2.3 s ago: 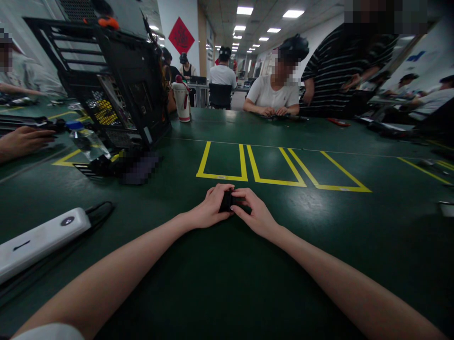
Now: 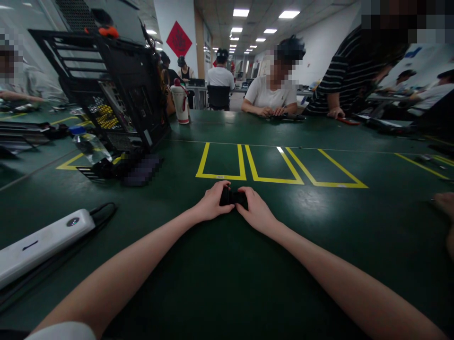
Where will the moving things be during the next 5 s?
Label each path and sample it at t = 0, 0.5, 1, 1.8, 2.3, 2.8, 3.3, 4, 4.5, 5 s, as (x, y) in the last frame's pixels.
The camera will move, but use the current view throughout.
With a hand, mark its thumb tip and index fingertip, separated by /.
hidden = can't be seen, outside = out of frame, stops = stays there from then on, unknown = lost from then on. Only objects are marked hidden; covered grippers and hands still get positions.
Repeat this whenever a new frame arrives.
black computer mouse: (228, 196) (232, 194) (210, 255) (107, 278) (149, 246) (180, 222) (204, 204) (238, 194) (234, 199) (234, 198)
left hand: (233, 207)/(232, 184) (235, 199)/(233, 177) (212, 275)/(223, 233) (120, 281)/(131, 255) unknown
right hand: (239, 204)/(238, 192) (241, 206)/(241, 192) (213, 272)/(217, 239) (251, 193)/(250, 190) (249, 196)/(248, 197) (248, 199)/(246, 200) (246, 200)/(244, 201) (244, 194)/(243, 187) (239, 204)/(237, 194) (239, 202)/(237, 192)

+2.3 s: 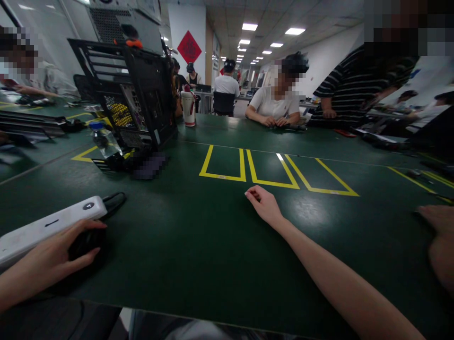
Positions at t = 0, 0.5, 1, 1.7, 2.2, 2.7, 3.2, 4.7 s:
black computer mouse: (157, 230) (185, 212) (207, 199) (238, 192) (234, 196) stops
right hand: (248, 194)/(247, 195) (247, 197)/(245, 198) (245, 198)/(244, 198) (244, 192)/(243, 186) (239, 200)/(238, 191) (238, 198)/(238, 190) (237, 202)/(237, 190) (238, 197)/(237, 187)

